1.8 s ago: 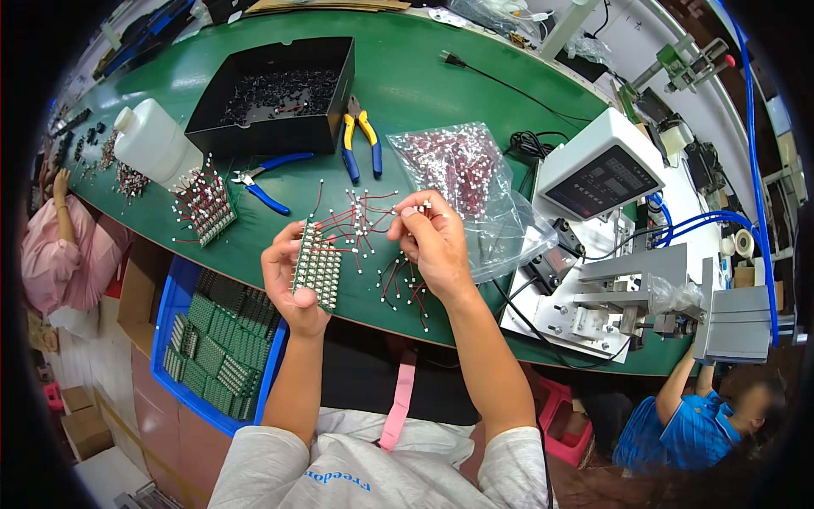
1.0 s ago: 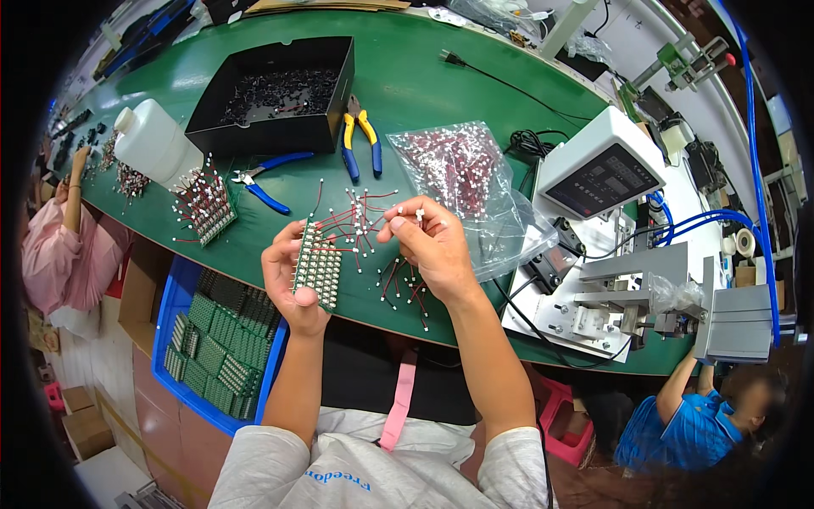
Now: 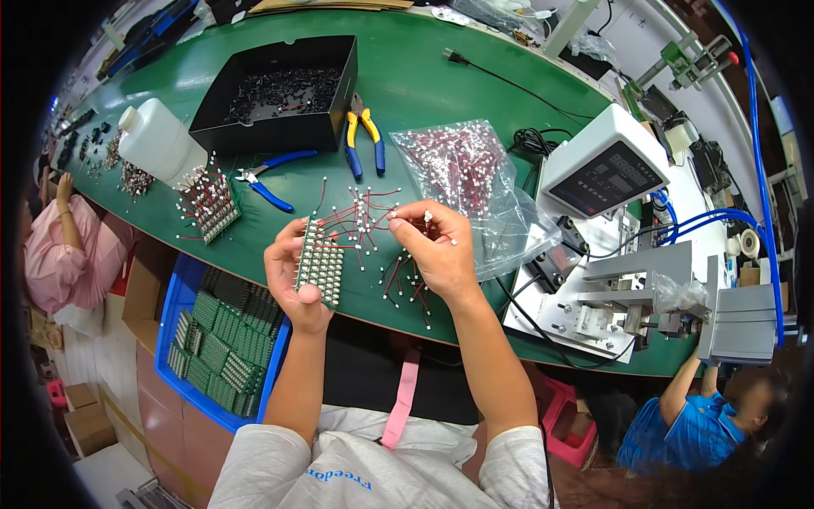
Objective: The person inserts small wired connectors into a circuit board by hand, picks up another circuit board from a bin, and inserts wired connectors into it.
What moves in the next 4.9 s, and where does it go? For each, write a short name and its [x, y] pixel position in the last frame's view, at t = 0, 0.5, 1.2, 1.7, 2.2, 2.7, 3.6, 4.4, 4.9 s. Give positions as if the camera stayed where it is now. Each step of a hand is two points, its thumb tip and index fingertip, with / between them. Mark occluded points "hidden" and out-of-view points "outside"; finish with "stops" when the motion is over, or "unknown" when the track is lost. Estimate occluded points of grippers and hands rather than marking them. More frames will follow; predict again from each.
small bunch of red wires with white connectors: [426, 225] [427, 229] [356, 298] [363, 302] [360, 304] [358, 305] [399, 269] [406, 241] [404, 242]
right hand: [398, 221]/[392, 220] [393, 231]/[390, 227] [361, 279]/[351, 270] [358, 280]/[349, 268] unknown

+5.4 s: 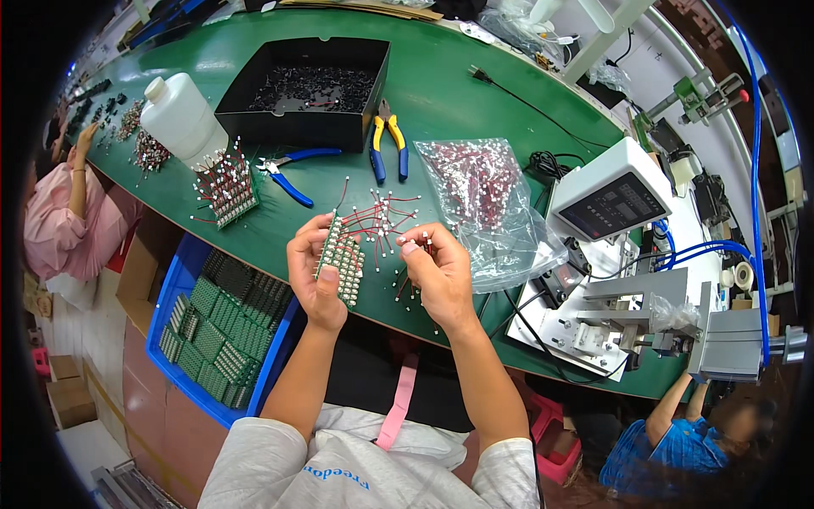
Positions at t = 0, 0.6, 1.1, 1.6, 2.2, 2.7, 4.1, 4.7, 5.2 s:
small bunch of red wires with white connectors: [422, 247] [421, 249] [423, 250] [423, 254] [376, 285] [373, 286] [377, 288] [379, 287] [386, 277]
right hand: [407, 245]/[400, 239] [401, 245]/[393, 244] [399, 249]/[394, 250] [404, 250]/[396, 252] [358, 278]/[353, 273] [357, 275]/[352, 270] [364, 276]/[361, 271] [363, 277]/[360, 272] [370, 275]/[369, 264]

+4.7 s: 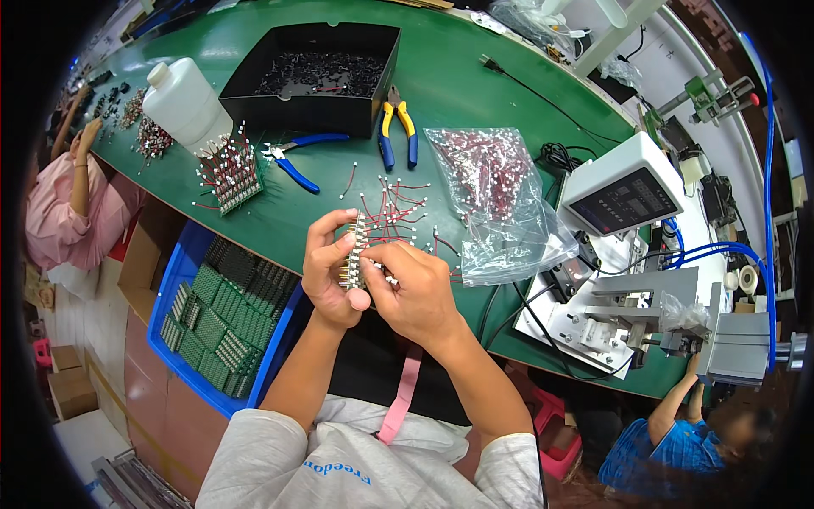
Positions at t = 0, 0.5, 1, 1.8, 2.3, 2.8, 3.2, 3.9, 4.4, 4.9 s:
green circuit board with white sockets: [356, 253] [349, 251] [337, 245] [340, 247] [351, 243] [352, 244] stops
small bunch of red wires with white connectors: [387, 276] [394, 266] [444, 242] [441, 240] [414, 261] [396, 263] [392, 265] [389, 270] [387, 274] [387, 281]
left hand: [371, 308]/[358, 241] [351, 289]/[340, 225] [302, 261]/[316, 209] [316, 270]/[322, 213] [362, 279]/[335, 224] [373, 283]/[339, 235] [369, 290]/[340, 236] [330, 259]/[342, 239] [332, 259]/[343, 242] [340, 260]/[351, 247]
right hand: [370, 265]/[367, 260] [378, 263]/[377, 253] [425, 248]/[422, 226] [415, 238]/[412, 234] [392, 260]/[391, 255] [376, 263]/[372, 255] [374, 263]/[369, 254] unknown

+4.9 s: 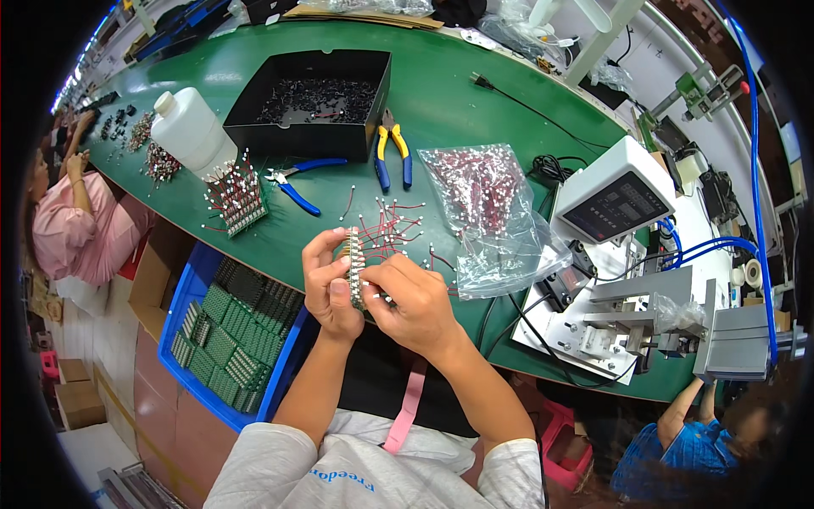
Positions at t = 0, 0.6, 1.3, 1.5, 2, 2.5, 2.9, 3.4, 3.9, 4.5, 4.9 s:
small bunch of red wires with white connectors: [384, 296] [390, 280] [421, 279] [426, 282] [431, 281] [383, 297] [380, 297] [383, 302] [411, 291] [436, 269] [449, 265]
left hand: [340, 277]/[350, 266] [328, 276]/[340, 255] [313, 274]/[331, 249] [317, 275]/[332, 249] [321, 276]/[336, 250] [323, 278]/[342, 253] [324, 277]/[342, 256] [339, 277]/[348, 262] [346, 276]/[338, 251] [353, 283]/[335, 252] [366, 284]/[344, 253]
right hand: [373, 284]/[368, 278] [375, 279]/[370, 264] [407, 276]/[404, 266] [409, 274]/[407, 266] [413, 279]/[413, 271] [367, 285]/[366, 279] [365, 285]/[364, 279] [365, 287]/[365, 284] [392, 286]/[392, 272] [434, 277]/[427, 267] [439, 275]/[434, 260]

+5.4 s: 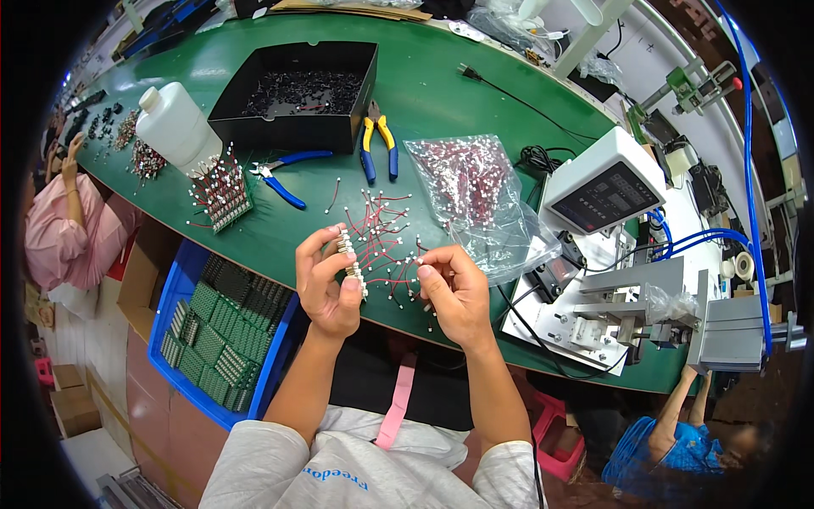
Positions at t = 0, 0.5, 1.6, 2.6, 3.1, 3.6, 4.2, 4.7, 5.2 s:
green circuit board with white sockets: [351, 262] [351, 263] [349, 263] [351, 263] [350, 261] [348, 259] [303, 234] [304, 240] [307, 240]
small bunch of red wires with white connectors: [434, 265] [425, 250] hidden hidden hidden hidden hidden hidden hidden
cluster of red and black wires with white connectors: [406, 286] [406, 286] [406, 286] [406, 286] [406, 286] [406, 286] [406, 286] [406, 286] [395, 269]
right hand: [422, 272]/[420, 264] [428, 265]/[424, 260] [381, 294]/[376, 289] [378, 298]/[371, 290] [382, 297]/[376, 291] [381, 287]/[377, 279] [396, 224]/[382, 205] [461, 293]/[421, 264] [410, 269]/[396, 255]

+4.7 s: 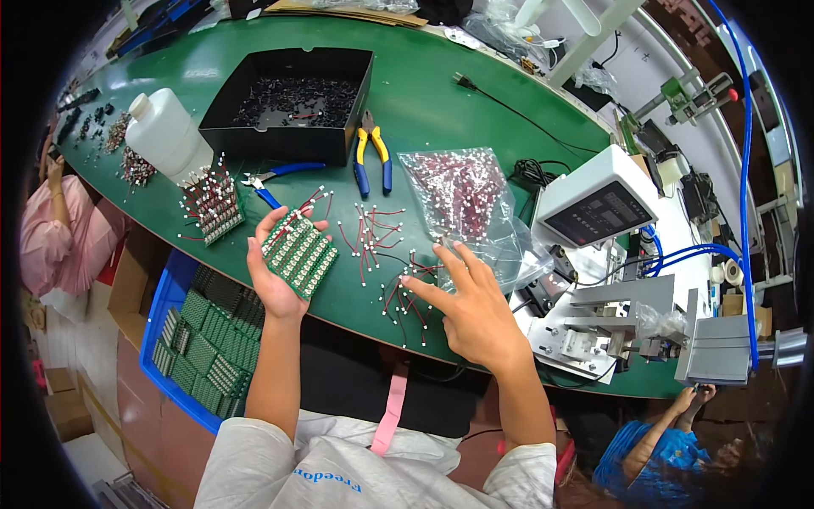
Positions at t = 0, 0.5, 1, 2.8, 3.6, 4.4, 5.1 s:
green circuit board with white sockets: [299, 255] [302, 254] [294, 255] hidden hidden hidden [332, 267]
cluster of red and black wires with white connectors: [406, 296] [392, 284] [382, 234] [390, 229] [398, 235] [408, 237] [390, 260]
right hand: [456, 308]/[417, 279] [405, 283]/[391, 269] [392, 249]/[392, 240] [407, 234]/[400, 218] [398, 241]/[394, 223] [395, 242]/[390, 237] [385, 257]/[380, 250]

